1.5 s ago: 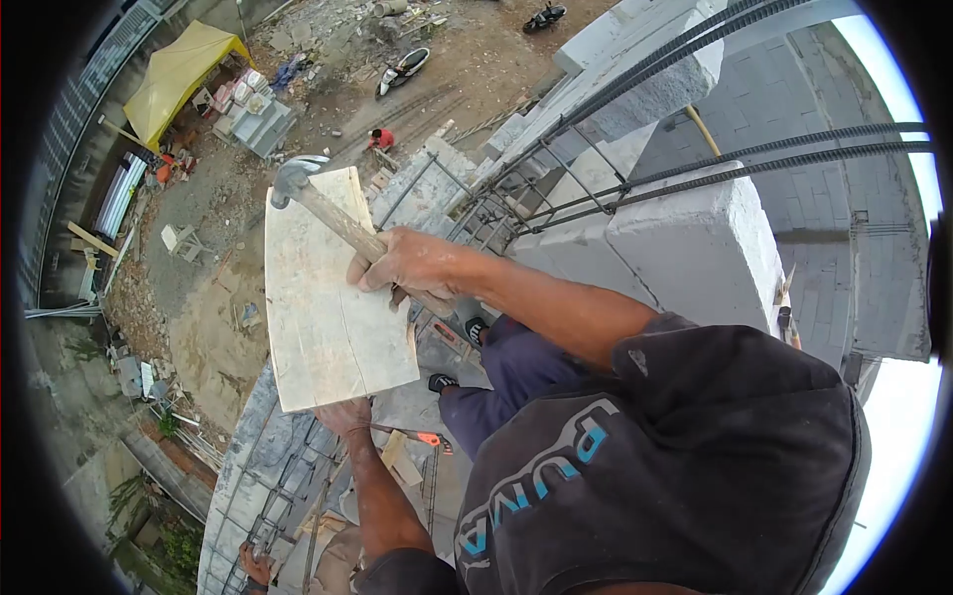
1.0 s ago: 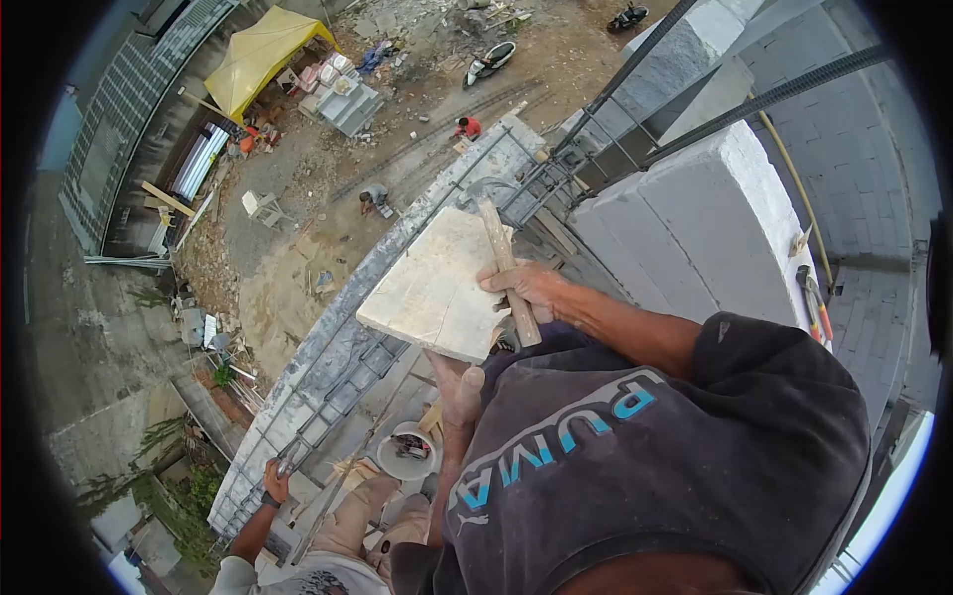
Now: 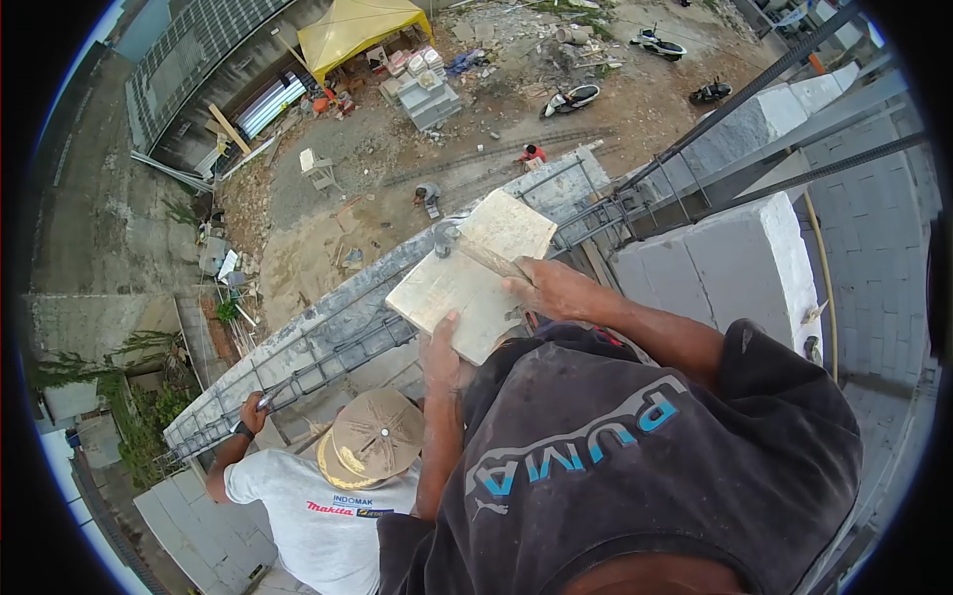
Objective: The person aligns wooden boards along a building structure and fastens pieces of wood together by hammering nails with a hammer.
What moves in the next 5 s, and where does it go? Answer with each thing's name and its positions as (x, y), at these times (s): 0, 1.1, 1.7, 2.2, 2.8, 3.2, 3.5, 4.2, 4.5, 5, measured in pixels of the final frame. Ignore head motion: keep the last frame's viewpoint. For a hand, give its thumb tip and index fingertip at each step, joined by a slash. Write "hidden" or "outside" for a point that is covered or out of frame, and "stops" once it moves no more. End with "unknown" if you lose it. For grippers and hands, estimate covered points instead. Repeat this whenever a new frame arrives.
wide pale wooden board: (471, 277) (478, 260) (485, 266) (482, 260) (495, 258) (494, 258) (484, 281) (526, 267) (534, 255) (545, 215)
claw hammer with wooden handle: (488, 260) (562, 201) (538, 214) (566, 209) (543, 215) (590, 209) (580, 270) (590, 268) (593, 279) (614, 277)
left hand: (451, 315)/(446, 292) (457, 307)/(446, 278) (462, 315)/(449, 287) (460, 302)/(448, 275) (477, 299)/(466, 279) (463, 323)/(489, 282) (468, 331)/(490, 303) (556, 356)/(537, 337) (531, 272)/(526, 269) (530, 229)/(503, 215)
right hand: (508, 282)/(523, 279) (553, 249)/(564, 254) (552, 264)/(568, 262) (567, 250)/(574, 245) (554, 260)/(564, 257) (587, 254)/(596, 251) (576, 293)/(587, 294) (567, 274)/(573, 274) (568, 282)/(569, 279) (626, 311)/(624, 290)

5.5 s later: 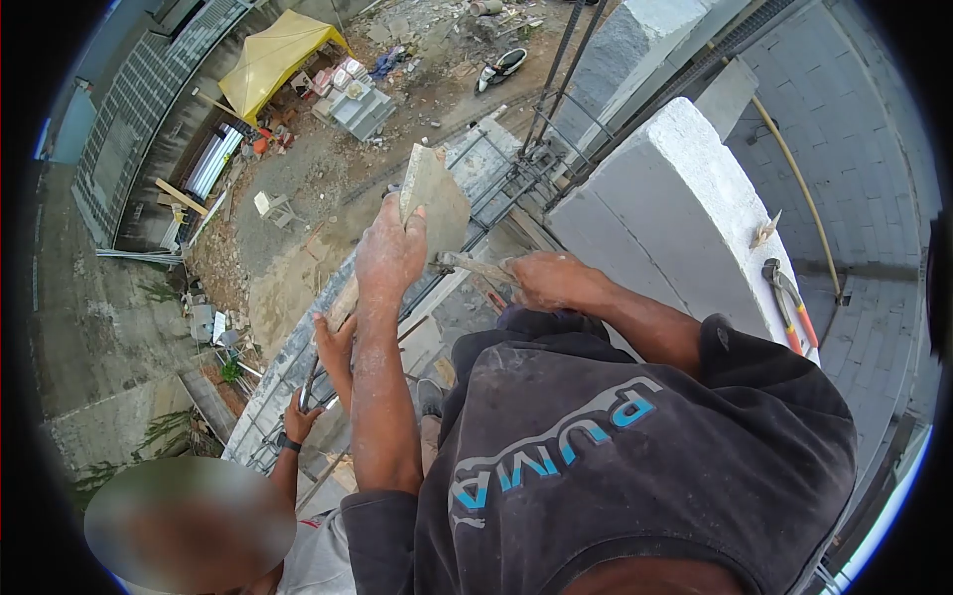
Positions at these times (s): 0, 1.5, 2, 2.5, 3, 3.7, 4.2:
claw hammer with wooden handle: (484, 269) (470, 262) (482, 261) (496, 284) (480, 264) (491, 263) (508, 282)
left hand: (419, 211)/(399, 200) (398, 198)/(371, 204) (403, 201)/(373, 203) (410, 198)/(384, 207) (404, 202)/(379, 207) (422, 199)/(395, 202) (420, 197)/(395, 206)
right hand: (521, 294)/(519, 280) (522, 276)/(510, 265) (526, 274)/(519, 265) (524, 305)/(513, 303) (533, 277)/(525, 271) (541, 270)/(539, 268) (538, 306)/(543, 302)

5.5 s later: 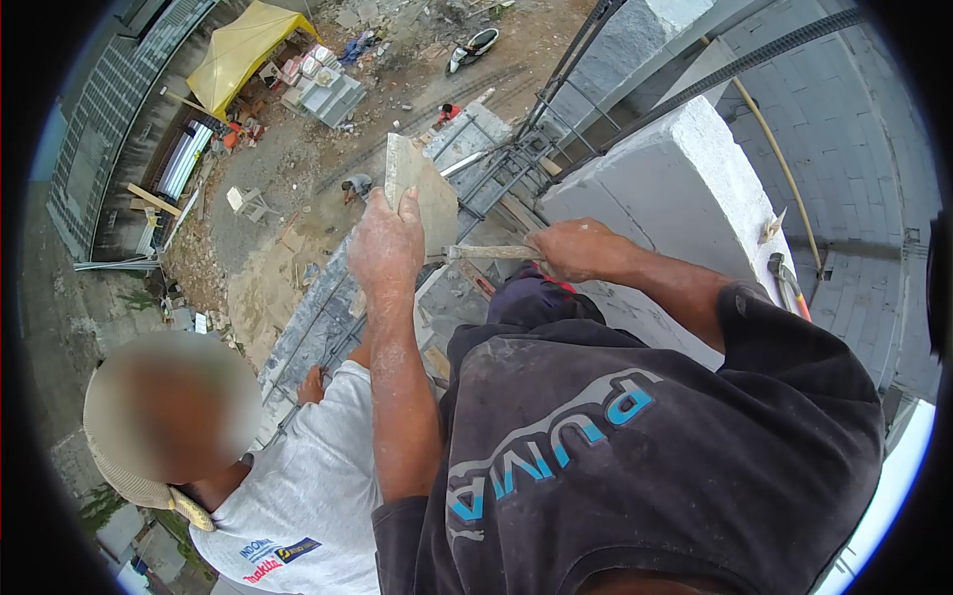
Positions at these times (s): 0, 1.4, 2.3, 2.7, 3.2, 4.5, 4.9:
wide pale wooden board: (421, 196) (444, 185) (433, 204) (420, 200) (412, 191) (413, 202) (401, 217)
claw hammer with wooden handle: (499, 253) (527, 260) (510, 261) (498, 252) (480, 248) (466, 259) (467, 264)
left hand: (410, 194)/(382, 202) (454, 213)/(425, 207) (438, 258)/(423, 250) (390, 228)/(389, 221) (368, 211)/(374, 208) (396, 192)/(360, 204) (375, 210)/(348, 226)
right hand: (554, 263)/(543, 252) (555, 276)/(553, 265) (546, 287)/(545, 266) (532, 275)/(530, 253) (530, 262)/(522, 253) (516, 271)/(514, 265) (513, 274)/(509, 267)

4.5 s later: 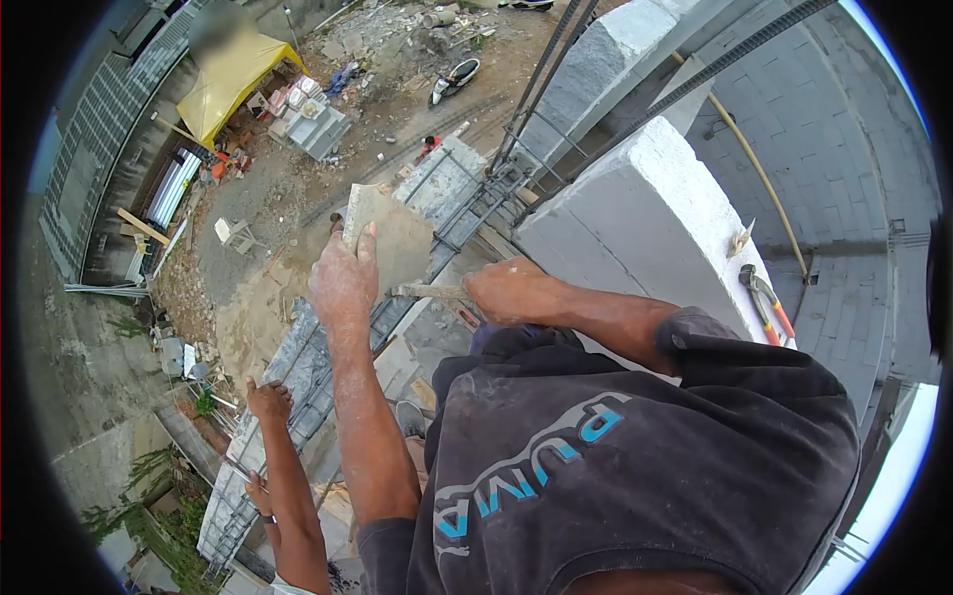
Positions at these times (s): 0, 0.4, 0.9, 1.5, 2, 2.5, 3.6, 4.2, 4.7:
wide pale wooden board: (387, 238) (373, 253) (379, 265) (384, 323) (399, 335) (396, 342) (411, 312) (411, 318) (412, 323)
claw hammer with wooden handle: (439, 292) (443, 297) (469, 297) (476, 262) (416, 318) (407, 309) (482, 261) (509, 286) (508, 293)
short narrow wood block: (346, 322) (346, 322) (346, 322) (346, 322) (346, 322) (346, 322) (346, 322) (357, 310) (321, 290)
left hand: (370, 229)/(338, 240) (352, 246)/(327, 262) (384, 281)/(363, 274) (399, 369)/(412, 347) (427, 377)/(432, 354) (424, 379)/(430, 356) (366, 331)/(349, 323) (354, 332)/(341, 330) (310, 313)/(321, 306)
right hand: (488, 301)/(487, 296) (487, 304)/(483, 298) (491, 325)/(503, 309) (494, 296)/(506, 290) (430, 329)/(445, 313) (437, 330)/(448, 312) (481, 303)/(494, 281) (500, 323)/(513, 309) (494, 323)/(505, 314)

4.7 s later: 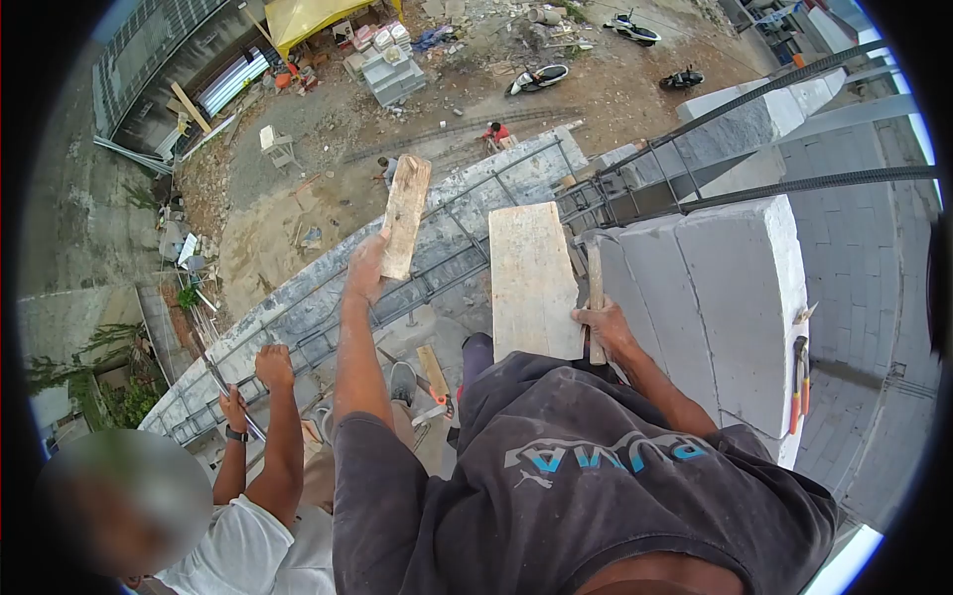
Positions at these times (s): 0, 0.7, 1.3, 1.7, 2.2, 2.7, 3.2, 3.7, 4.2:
wide pale wooden board: (533, 281) (542, 227) (558, 230) stops
claw hammer with wooden handle: (596, 290) (583, 247) (600, 236) (598, 244) (593, 246) (598, 252) (579, 264) (568, 273) (560, 251)
short narrow wood block: (404, 217) (484, 226) (513, 224) (532, 203) (548, 209) (537, 205) (535, 182) (495, 143) (455, 141)
left hand: (384, 235)/(394, 234) (481, 274)/(455, 246) (485, 232)/(508, 227) (537, 251)/(503, 206) (546, 262)/(507, 210) (531, 250)/(496, 213) (490, 201)/(464, 189) (424, 118)/(427, 143) (408, 125)/(407, 154)
right hand: (574, 313)/(584, 308) (557, 259)/(567, 255) (583, 263)/(593, 261) (601, 289)/(611, 264) (600, 294)/(608, 266) (620, 302)/(626, 270) (578, 320)/(586, 288) (555, 315)/(541, 300) (538, 294)/(545, 282)

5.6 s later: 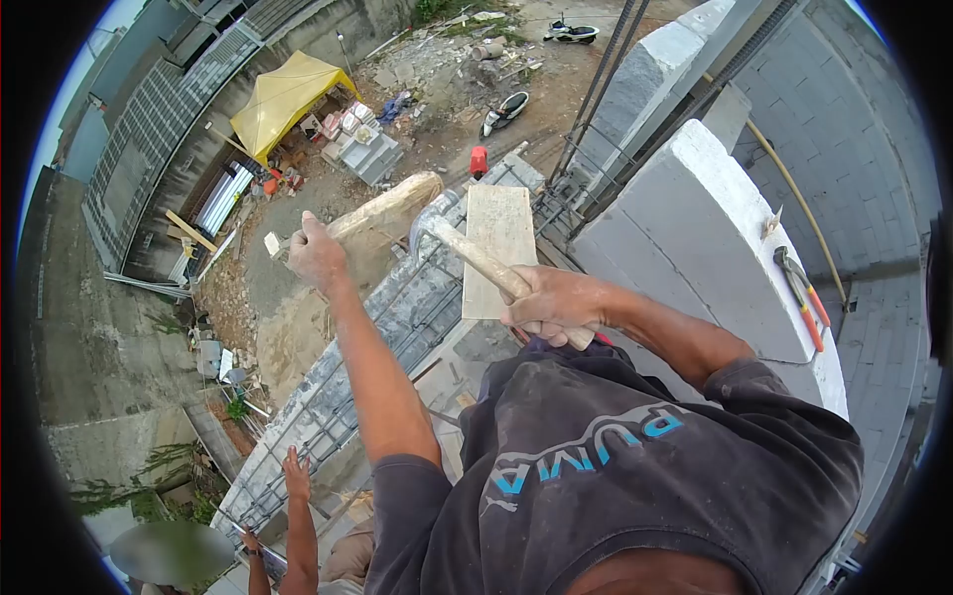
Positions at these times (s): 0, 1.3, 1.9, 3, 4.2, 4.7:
claw hammer with wooden handle: (485, 263) (576, 238) (531, 253) (579, 258) (567, 266) (568, 261)
short narrow wood block: (365, 214) (540, 309) (552, 343) (480, 262) (478, 274) (481, 271)
left hand: (308, 212)/(323, 240) (490, 279)/(505, 282) (497, 292)/(514, 300) (478, 284)/(469, 283) (477, 297)/(459, 289) (479, 291)/(471, 285)
right hand: (508, 322)/(516, 308) (561, 276)/(566, 276) (539, 308)/(536, 297) (581, 293)/(578, 284) (572, 299)/(570, 292) (566, 292)/(567, 288)

